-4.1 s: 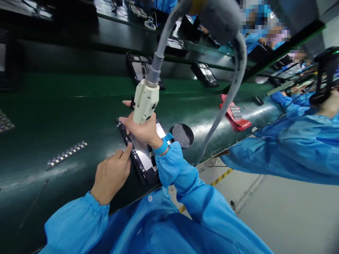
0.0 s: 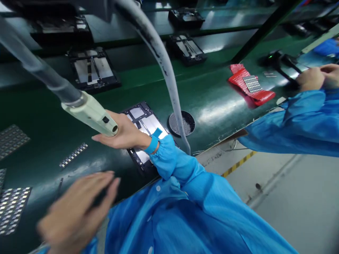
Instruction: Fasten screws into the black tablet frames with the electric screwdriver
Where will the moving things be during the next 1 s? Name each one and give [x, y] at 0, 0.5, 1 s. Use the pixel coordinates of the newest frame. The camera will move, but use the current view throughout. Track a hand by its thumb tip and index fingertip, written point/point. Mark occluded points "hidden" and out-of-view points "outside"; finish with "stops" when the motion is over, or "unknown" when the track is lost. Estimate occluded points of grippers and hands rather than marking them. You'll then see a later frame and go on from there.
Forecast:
cream electric screwdriver: [94, 115] [193, 129] [197, 131]
black tablet frame: [142, 135] [135, 134] [105, 136]
right hand: [92, 138]/[93, 127] [180, 158]/[164, 151] [141, 174]/[142, 161]

